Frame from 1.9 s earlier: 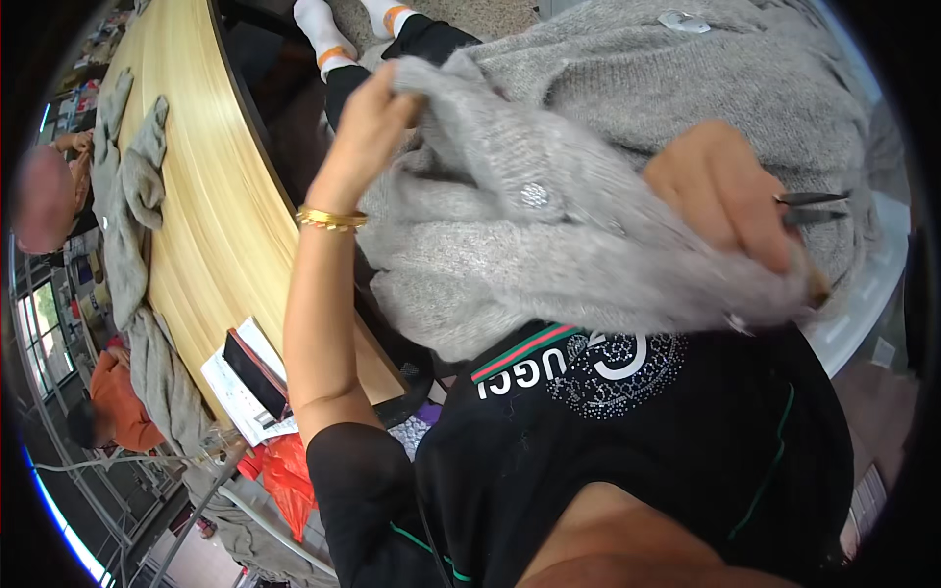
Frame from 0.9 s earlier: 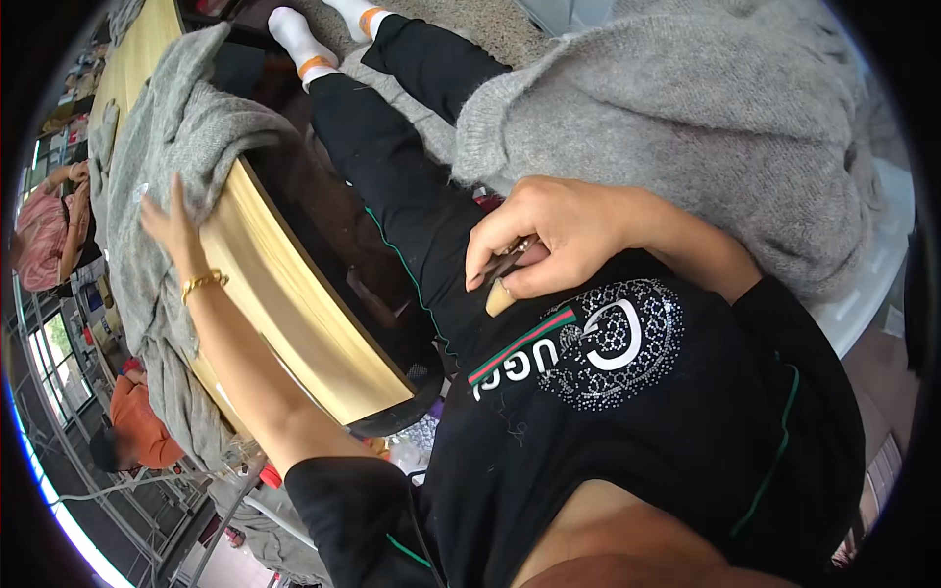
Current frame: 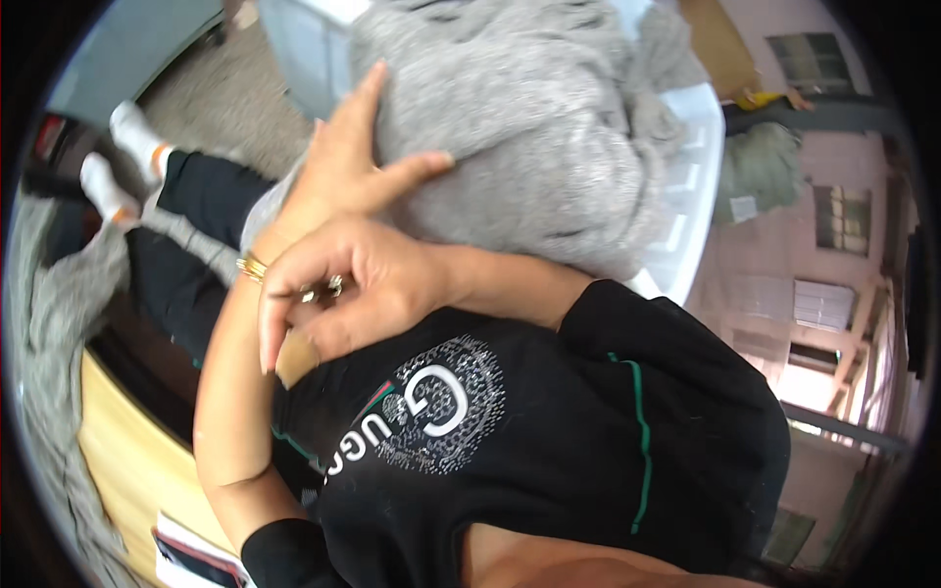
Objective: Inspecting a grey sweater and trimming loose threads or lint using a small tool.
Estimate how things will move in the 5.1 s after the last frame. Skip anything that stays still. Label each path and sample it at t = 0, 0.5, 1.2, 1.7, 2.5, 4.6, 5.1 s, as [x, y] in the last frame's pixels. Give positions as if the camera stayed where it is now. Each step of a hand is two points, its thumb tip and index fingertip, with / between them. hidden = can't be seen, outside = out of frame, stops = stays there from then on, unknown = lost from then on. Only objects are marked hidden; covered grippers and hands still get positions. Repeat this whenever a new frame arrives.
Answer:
grey knit cardigan: [507, 132] [354, 151] [203, 266] [199, 299] [135, 336] [169, 264] [167, 257]
small black thread snips: [324, 291] [303, 359] [309, 238] [345, 174] [295, 148] hidden hidden
left hand: [410, 147]/[371, 74] [80, 305]/[83, 269] [110, 420]/[84, 397] [119, 216]/[122, 206] [55, 440]/[53, 407] [251, 188]/[236, 187] [264, 186]/[261, 184]
right hand: [299, 369]/[273, 363] [303, 446]/[277, 435] [277, 275]/[272, 285] [314, 182]/[299, 218] [243, 169]/[237, 89] unknown

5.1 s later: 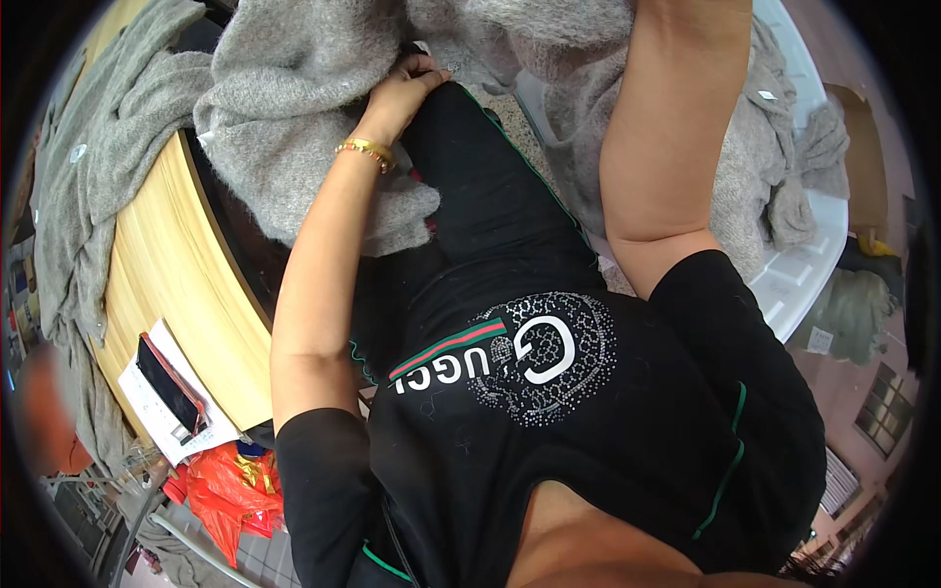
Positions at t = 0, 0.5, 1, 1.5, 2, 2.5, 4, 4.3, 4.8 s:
grey knit cardigan: [316, 88] [306, 174] [303, 193] [319, 218] [328, 205] [327, 213] [325, 223] [328, 226] [335, 225]
small black thread snips: hidden hidden [352, 179] [340, 177] [346, 172] [336, 167] [320, 187] [311, 194] [313, 202]
left hand: [446, 73]/[440, 71] [187, 233]/[181, 180] [267, 231]/[265, 205] [273, 214]/[276, 204] [252, 206]/[263, 181] [277, 207]/[279, 199] [264, 207]/[260, 197] [264, 208]/[261, 194] [274, 206]/[273, 193]

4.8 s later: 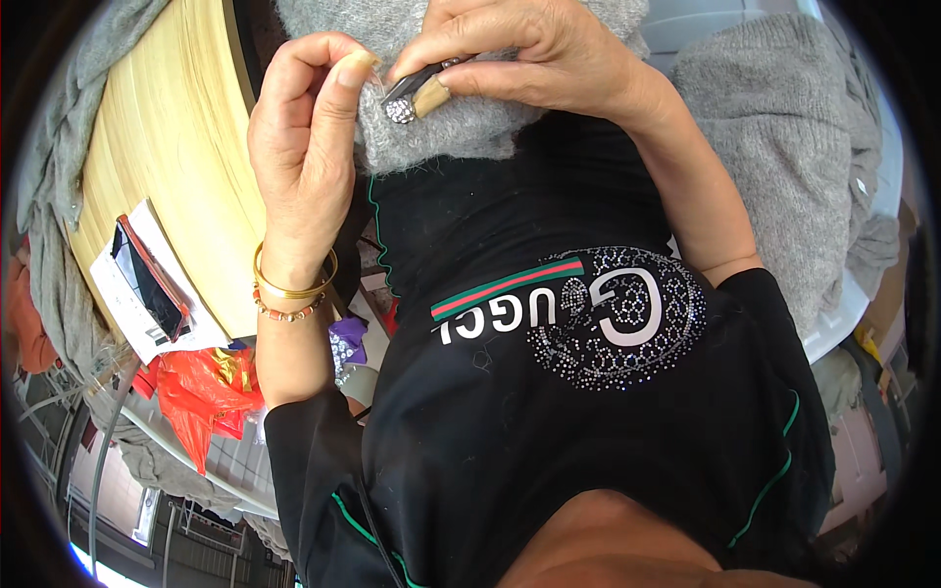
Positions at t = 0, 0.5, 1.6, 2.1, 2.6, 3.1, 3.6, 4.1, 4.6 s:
grey knit cardigan: [448, 118] [461, 76] [499, 52] [491, 52] [486, 72] [486, 72] [475, 79] [472, 63] [513, 24]
small black thread snips: [423, 76] outside outside outside [535, 20] [551, 24] [555, 30] [596, 3] [636, 3]
left hand: [358, 65]/[360, 46] outside [498, 28]/[488, 5] outside outside outside outside outside [507, 45]/[520, 3]
right hand: [445, 87]/[407, 69] [472, 45]/[455, 19] outside [539, 9]/outside [522, 47]/[490, 2] [534, 54]/[494, 10] [522, 47]/[488, 7] [538, 17]/[536, 21] outside

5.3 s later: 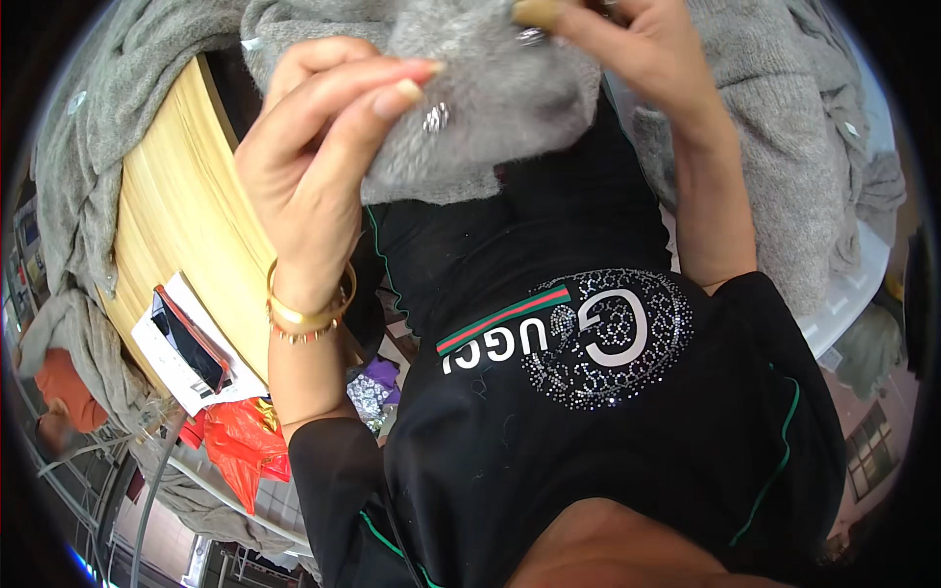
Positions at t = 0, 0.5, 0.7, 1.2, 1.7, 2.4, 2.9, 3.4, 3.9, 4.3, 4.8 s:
grey knit cardigan: [470, 103] [437, 123] [439, 131] [430, 127] [439, 81] [452, 70] [450, 81] [444, 79] [447, 76] [440, 77] [436, 79]
small black thread snips: [606, 9] [479, 64] [481, 73] [482, 64] outside outside outside outside [578, 0] [579, 1] [586, 3]
left hand: [401, 99]/[409, 66] [389, 74]/[404, 53] [388, 72]/[404, 52] [362, 61]/[381, 45] [383, 55]/[421, 74] [415, 87]/[422, 40] [390, 67]/[401, 53] [356, 53]/[378, 50] [348, 52]/[367, 52] [344, 51]/[366, 55] [325, 51]/[352, 46]
right hand: [532, 20]/outside [467, 96]/[425, 56] [468, 112]/[424, 73] [446, 102]/[425, 72] [511, 25]/[512, 26] outside/[533, 5] [529, 2]/[532, 13] [532, 7]/[532, 18] [532, 10]/[541, 23] [536, 14]/[543, 28] [541, 14]/[544, 26]

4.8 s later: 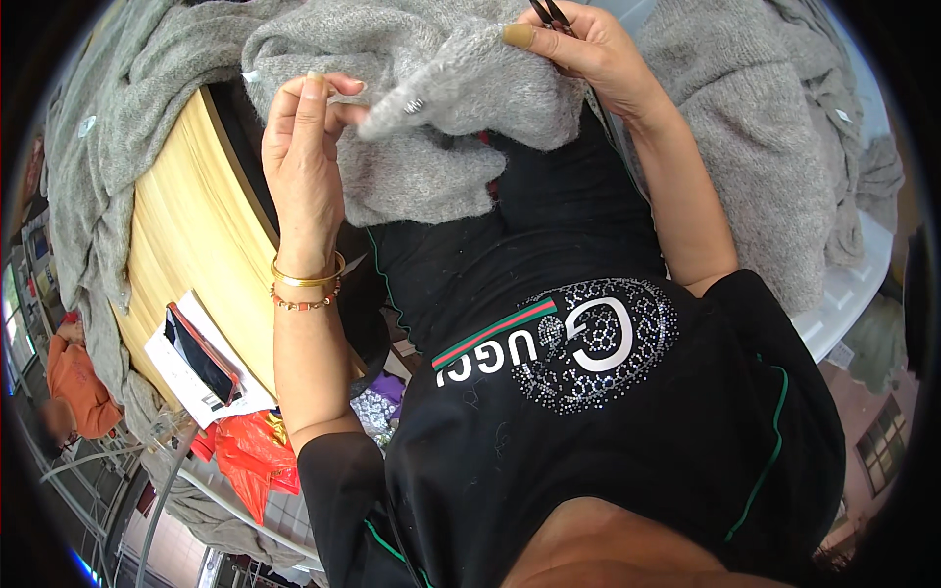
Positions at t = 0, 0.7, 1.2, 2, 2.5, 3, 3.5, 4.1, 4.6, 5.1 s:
grey knit cardigan: [419, 106] [421, 95] [423, 92] [423, 90] [420, 95] [444, 83] [427, 97] [57, 161] [96, 168] [96, 178]
small black thread snips: [554, 19] [559, 19] [558, 18] hidden hidden [585, 4] [600, 18] [590, 23] [583, 24] [570, 28]
left hand: [314, 86]/[338, 79] [421, 99]/[409, 61] [428, 97]/[426, 78] [405, 112]/[417, 87] [408, 119]/[415, 91] [446, 113]/outside [396, 81]/[399, 66] unknown
right hand: [512, 35]/[517, 46] [521, 28]/[504, 33] [513, 29]/[523, 43] [510, 37]/[525, 53] [510, 36]/[521, 52] [552, 8]/[541, 14] [573, 17]/[565, 24] [565, 24]/[555, 29] [555, 24]/[549, 32] [546, 32]/[535, 39]

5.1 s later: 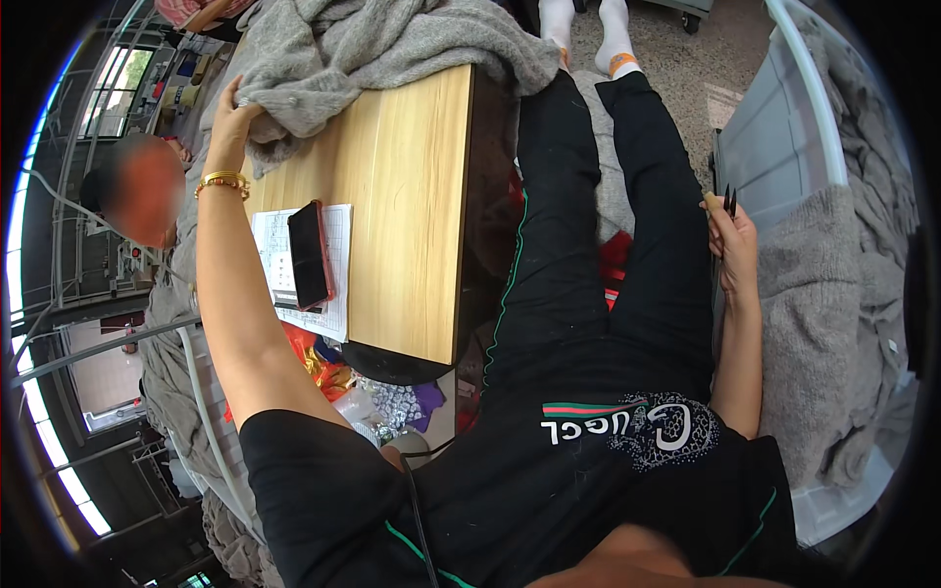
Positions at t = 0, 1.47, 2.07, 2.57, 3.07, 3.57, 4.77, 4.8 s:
grey knit cardigan: [324, 59] outside stops
grey knit cardigan: [816, 323] [816, 323] [815, 386] [802, 419] [809, 332] stops
grey knit cardigan: hidden [866, 264] [866, 264] [866, 264] [866, 264] [866, 264] [890, 218] [884, 221]
small black thread snips: [729, 204] [679, 209] [667, 214] hidden hidden hidden hidden hidden
left hand: [264, 98]/[252, 81] outside [807, 362]/[830, 334] [761, 343]/[800, 298] [541, 61]/[546, 15] [476, 79]/[476, 27] [545, 95]/[555, 70] [539, 91]/[548, 66]
right hand: [713, 200]/[703, 201] [667, 203]/[670, 210] [652, 217]/[661, 219] [672, 250]/[684, 252] [664, 115]/[685, 109] unknown

